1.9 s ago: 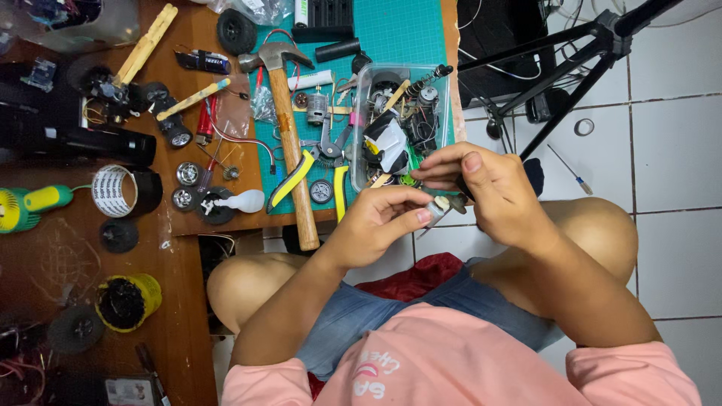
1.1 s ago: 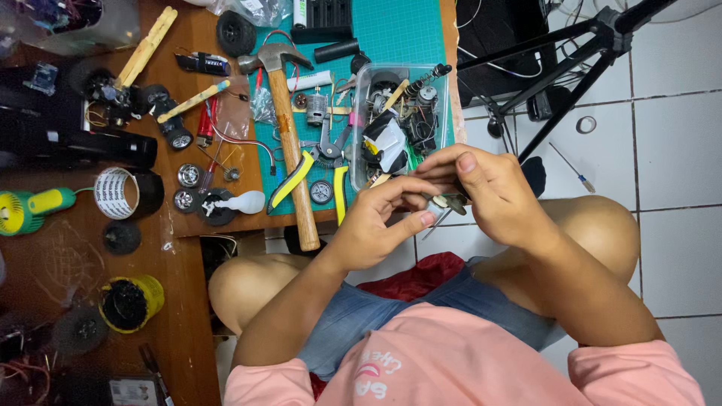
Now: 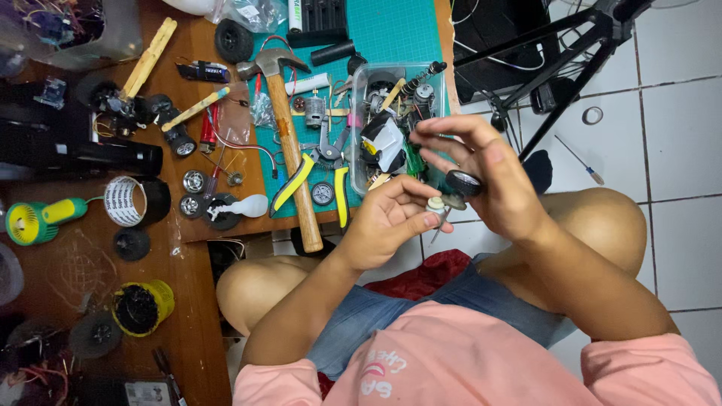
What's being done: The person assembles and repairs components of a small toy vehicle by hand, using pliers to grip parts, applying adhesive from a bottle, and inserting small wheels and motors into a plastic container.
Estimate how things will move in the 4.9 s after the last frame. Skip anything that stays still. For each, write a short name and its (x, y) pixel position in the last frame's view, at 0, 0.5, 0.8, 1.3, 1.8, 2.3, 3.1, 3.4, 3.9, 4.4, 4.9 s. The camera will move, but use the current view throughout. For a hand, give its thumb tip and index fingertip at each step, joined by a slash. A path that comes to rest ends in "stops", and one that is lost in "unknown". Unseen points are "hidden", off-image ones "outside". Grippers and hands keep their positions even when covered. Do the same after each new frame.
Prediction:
small silver motor with pinion gear: (434, 209) (432, 211) (420, 211) (369, 175) (384, 180) (388, 186) stops
black wheel with axle and gear: (460, 187) (461, 191) (449, 202) (447, 172) (434, 186) (432, 190) (430, 191) (429, 192) stops
left hand: (432, 218)/(434, 198) (428, 224)/(431, 201) (421, 227)/(422, 203) (366, 181)/(362, 168) (379, 199)/(381, 183) (381, 203)/(386, 192) (382, 206)/(389, 192) stops
right hand: (491, 145)/(434, 125) (491, 157)/(436, 133) (452, 184)/(433, 181) (454, 189)/(453, 149) (431, 205)/(438, 162) (428, 209)/(438, 167) (425, 210)/(435, 167) (422, 207)/(433, 172) (424, 206)/(434, 178) (425, 197)/(441, 174) (427, 198)/(438, 180)

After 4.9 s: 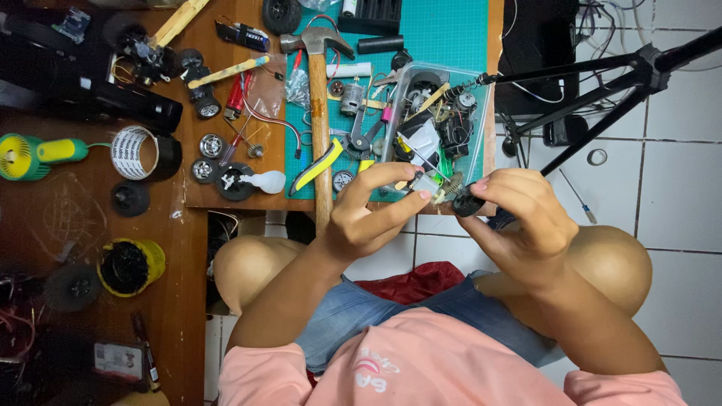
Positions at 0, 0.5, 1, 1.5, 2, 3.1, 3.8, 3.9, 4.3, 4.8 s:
small silver motor with pinion gear: (425, 185) (426, 184) (425, 184) (425, 182) (420, 181) (365, 132) (395, 86) (391, 86) (401, 91) (401, 91)
black wheel with axle and gear: (466, 200) (466, 199) (469, 199) (468, 196) (474, 176) (546, 73) (471, 63) (471, 70) stops
bunch of toy parts with white and black tape: (420, 140) (420, 140) (420, 140) (420, 140) (420, 140) (420, 140) (420, 140) (420, 140) (429, 160) (476, 165)
left hand: (415, 204)/(426, 194) (412, 206)/(426, 195) (417, 205)/(427, 193) (414, 203)/(426, 190) (411, 193)/(416, 180) (367, 138)/(359, 117) (388, 94)/(383, 84) (389, 92)/(381, 79) (397, 148)/(404, 138) (413, 214)/(412, 193)
right hand: (459, 201)/(481, 185) (451, 212)/(488, 182) (456, 219)/(491, 180) (456, 216)/(490, 177) (466, 197)/(496, 161) (546, 101)/(565, 67) (489, 62)/(497, 31) (509, 57)/(513, 34) (451, 210)/(418, 166) (459, 179)/(450, 162)

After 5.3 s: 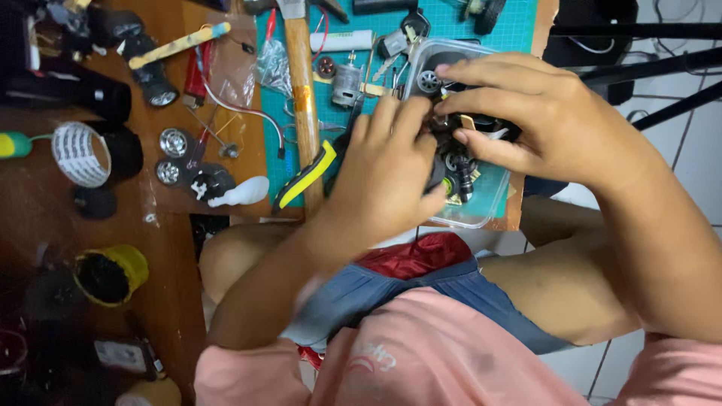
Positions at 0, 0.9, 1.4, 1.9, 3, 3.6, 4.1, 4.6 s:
clear plastic parts container: (463, 135) (455, 129) (453, 125) (459, 128) (452, 124) (463, 110) stops
bunch of toy parts with white and black tape: (485, 122) (483, 90) (486, 53) stops
black toy tire with silver hub: (433, 171) (423, 140) (422, 130) (425, 130) (424, 123) (430, 116) (465, 112) (465, 112)
left hand: (437, 186)/(424, 149) (435, 152)/(424, 111) (437, 140)/(428, 104) (441, 136)/(431, 103) (440, 129)/(429, 100) (426, 140)/(443, 133) (413, 142)/(416, 136) (430, 134)/(415, 143)
right hand: (461, 137)/(447, 105) (462, 118)/(460, 47) (462, 173)/(436, 152) (456, 188)/(445, 168) (441, 171)/(448, 157) (480, 162)/(485, 147) (486, 165)/(482, 144) (479, 176)/(469, 155)

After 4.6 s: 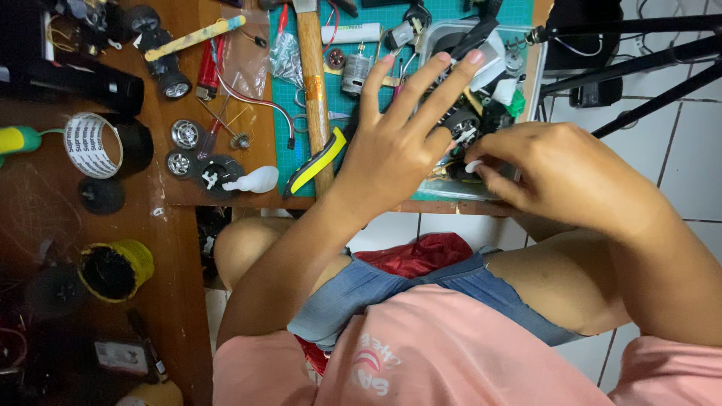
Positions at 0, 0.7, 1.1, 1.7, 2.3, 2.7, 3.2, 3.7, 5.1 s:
clear plastic parts container: (476, 113) (476, 113) (476, 113) (481, 106) (486, 85) (498, 64) (478, 66) (479, 59) (438, 56)
small white plastic gear: (474, 166) (470, 166) (473, 158) (481, 153) (488, 133) (483, 125) (476, 116) (477, 97) (465, 97)
left hand: (438, 138)/(423, 146) (445, 144)/(428, 140) (441, 151)/(429, 147) (437, 137)/(432, 138) (439, 117)/(438, 111) (448, 91)/(447, 89) (447, 83)/(442, 81) (441, 86)/(438, 77) (429, 119)/(427, 108)
right hand: (487, 178)/(476, 158) (483, 175)/(473, 159) (483, 166)/(471, 147) (485, 159)/(483, 147) (492, 136)/(491, 124) (486, 132)/(481, 120) (477, 122)/(478, 104) (478, 100)/(477, 79) (470, 107)/(472, 81)

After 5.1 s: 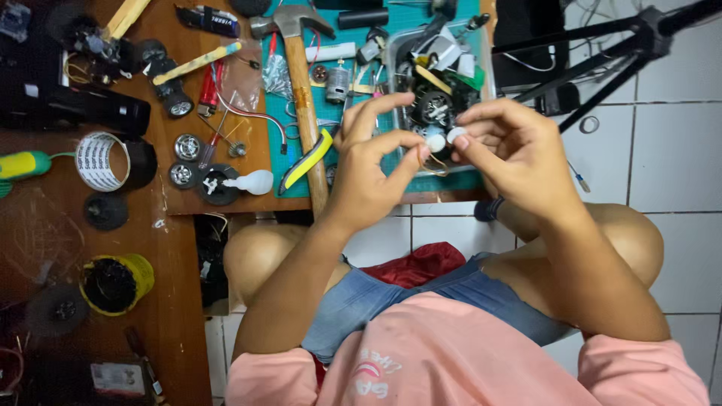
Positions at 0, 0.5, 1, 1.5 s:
small white plastic gear: (457, 135) (459, 145) (463, 155) (462, 153)
small white plastic gear: (435, 142) (430, 157) hidden hidden
left hand: (426, 156)/(424, 146) (420, 167)/(419, 161) (396, 159)/(407, 138) (357, 104)/(352, 68)
right hand: (462, 143)/(462, 121) (467, 150)/(462, 133) (471, 155)/(471, 148) (471, 163)/(469, 144)

